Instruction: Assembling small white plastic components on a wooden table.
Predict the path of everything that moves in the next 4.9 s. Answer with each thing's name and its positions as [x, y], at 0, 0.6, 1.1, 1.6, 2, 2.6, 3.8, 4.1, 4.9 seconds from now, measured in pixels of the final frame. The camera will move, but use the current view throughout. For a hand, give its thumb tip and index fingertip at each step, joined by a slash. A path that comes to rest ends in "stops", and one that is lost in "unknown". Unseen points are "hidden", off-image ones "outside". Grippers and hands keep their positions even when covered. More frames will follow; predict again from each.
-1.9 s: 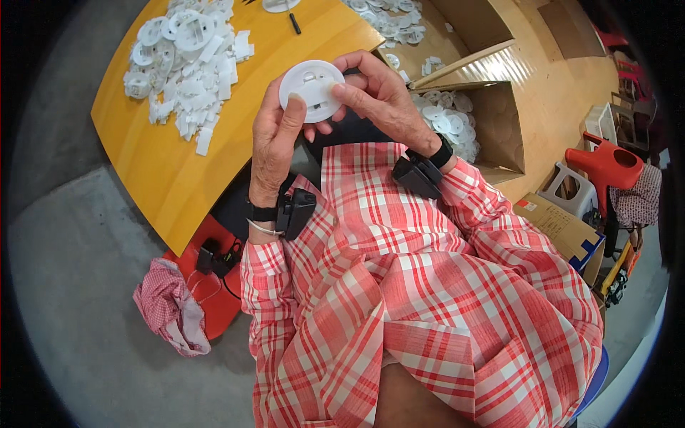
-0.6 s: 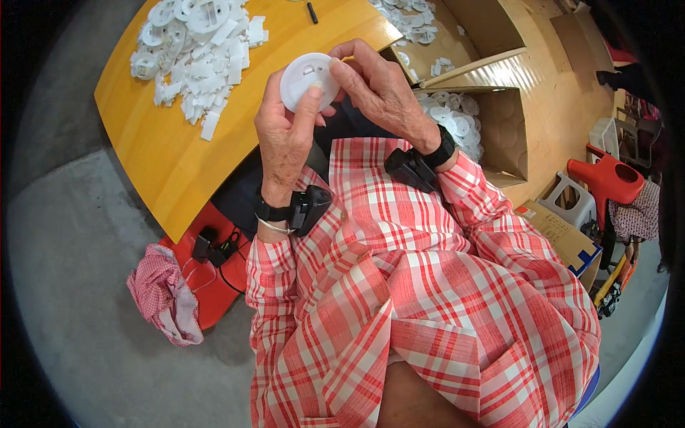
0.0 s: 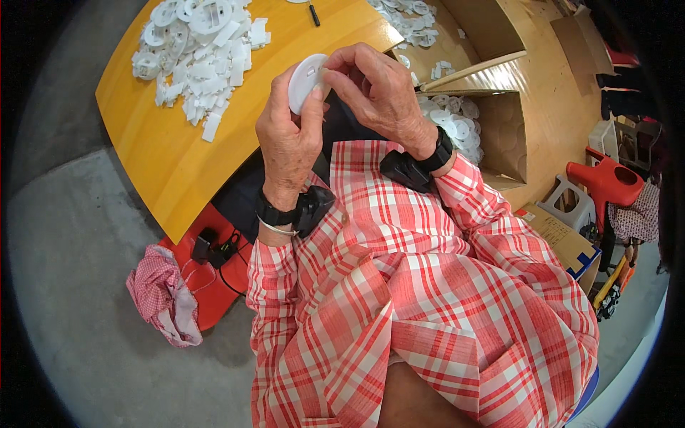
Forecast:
round white plastic housing: [308, 82] [312, 81] [363, 96] hidden hidden hidden hidden hidden hidden
round white plastic housing: [209, 17] [209, 17] [209, 17] [204, 16] [212, 14] [183, 103] [223, 100] [231, 97] [235, 97]
left hand: [318, 91]/[304, 69] [320, 91]/[307, 67] [360, 106]/[360, 81] [221, 23]/[199, 14] [216, 25]/[193, 13] [200, 96]/[188, 92] [239, 93]/[214, 90] [241, 94]/[218, 86] [229, 101]/[221, 83]
right hand: [330, 80]/[337, 68] [328, 77]/[338, 69] [379, 96]/[375, 89] [465, 131]/[463, 142] [443, 137]/[441, 144] [312, 69]/[308, 52] [267, 61]/[260, 47] stops

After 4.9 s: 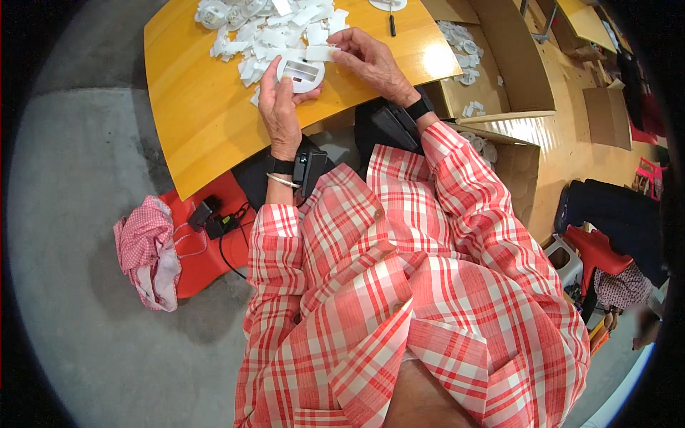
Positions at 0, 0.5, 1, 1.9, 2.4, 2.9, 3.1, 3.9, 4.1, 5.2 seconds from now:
white rectangular battery cover: [320, 52] [317, 54] [321, 60] [320, 54] [318, 58] [317, 60] [319, 57] [308, 63] stops
left hand: [288, 76]/[283, 58] [307, 79]/[282, 58] [307, 78]/[291, 51] [299, 73]/[288, 62] [309, 78]/[288, 57] stops
right hand: [335, 55]/[330, 43] [329, 62]/[322, 47] [329, 66]/[322, 53] [333, 57]/[324, 49] [329, 64]/[326, 60] [331, 60]/[328, 55] [333, 56]/[329, 52] [316, 56]/[324, 49] stops

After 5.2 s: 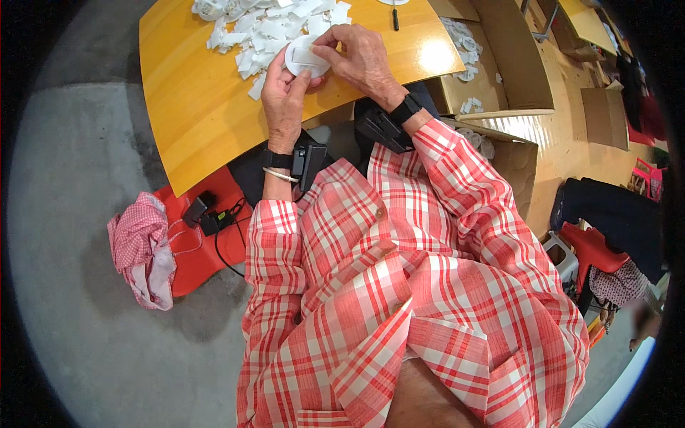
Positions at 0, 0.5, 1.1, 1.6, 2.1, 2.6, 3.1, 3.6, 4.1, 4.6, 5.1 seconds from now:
round white plastic housing: [307, 57] [306, 57] [308, 58] [305, 66] [304, 65] [310, 67] [302, 65] [301, 68] [301, 72] [307, 75] [299, 68]
left hand: [307, 71]/[290, 48] [306, 71]/[290, 48] [307, 73]/[291, 48] [302, 68]/[292, 53] [299, 64]/[290, 55] [312, 70]/[303, 53] [300, 65]/[296, 53] [299, 59]/[299, 58] [303, 64]/[299, 62] [309, 74]/[298, 64] [307, 66]/[299, 55]
right hand: [315, 49]/[321, 44] [316, 49]/[322, 43] [319, 53]/[320, 49] [321, 62]/[322, 57] [315, 65]/[322, 48] [309, 61]/[322, 53] [310, 68]/[319, 51] [312, 72]/[314, 51] [315, 74]/[315, 56] [328, 72]/[318, 51] [387, 14]/[405, 3]

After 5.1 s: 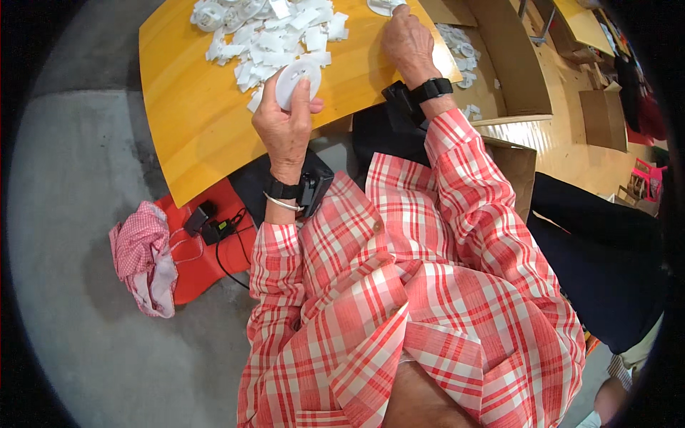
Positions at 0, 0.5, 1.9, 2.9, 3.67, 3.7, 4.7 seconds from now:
round white plastic housing: [298, 83] [297, 88] [307, 91] [328, 83] [337, 94] [341, 95] hidden
small black screwdriver: hidden hidden [324, 81] hidden [377, 37] stops
left hand: [304, 81]/[297, 70] [302, 88]/[296, 76] [313, 89]/[306, 76] [336, 82]/[328, 74] [338, 92]/[322, 71] [339, 93]/[323, 71] [314, 94]/[314, 87]
right hand: [382, 26]/[399, 15] [356, 69]/[358, 62] [338, 97]/[343, 85] [387, 21]/[400, 22] [341, 90]/[342, 71] [348, 91]/[348, 73] [457, 172]/[453, 175]

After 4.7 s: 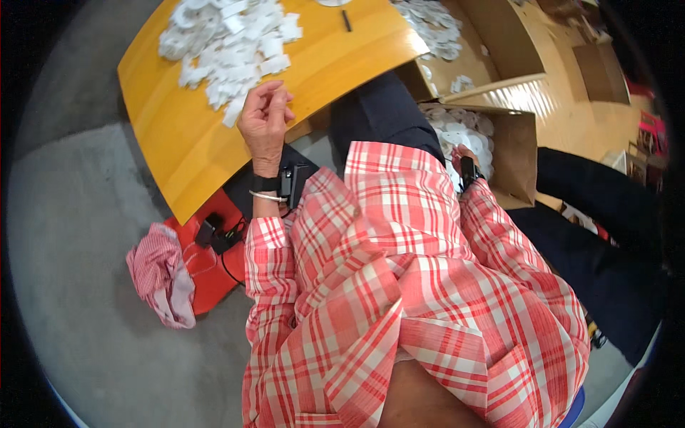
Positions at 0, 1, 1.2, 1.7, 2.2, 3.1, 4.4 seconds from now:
white rectangular battery cover: [232, 112] [247, 100] [231, 97] [252, 78] [257, 67] [271, 77] hidden
round white plastic housing: outside outside outside outside outside outside [278, 70]
left hand: [292, 84]/[292, 77] [253, 94]/[240, 87] [249, 85]/[240, 82] [267, 72]/[262, 68] [274, 66]/[270, 62] [293, 77]/[285, 64] [256, 89]/[267, 68]
right hand: [468, 148]/[465, 151] [287, 76]/[283, 60] [289, 69]/[290, 53] [307, 9]/outside outside outside [292, 59]/[279, 73]

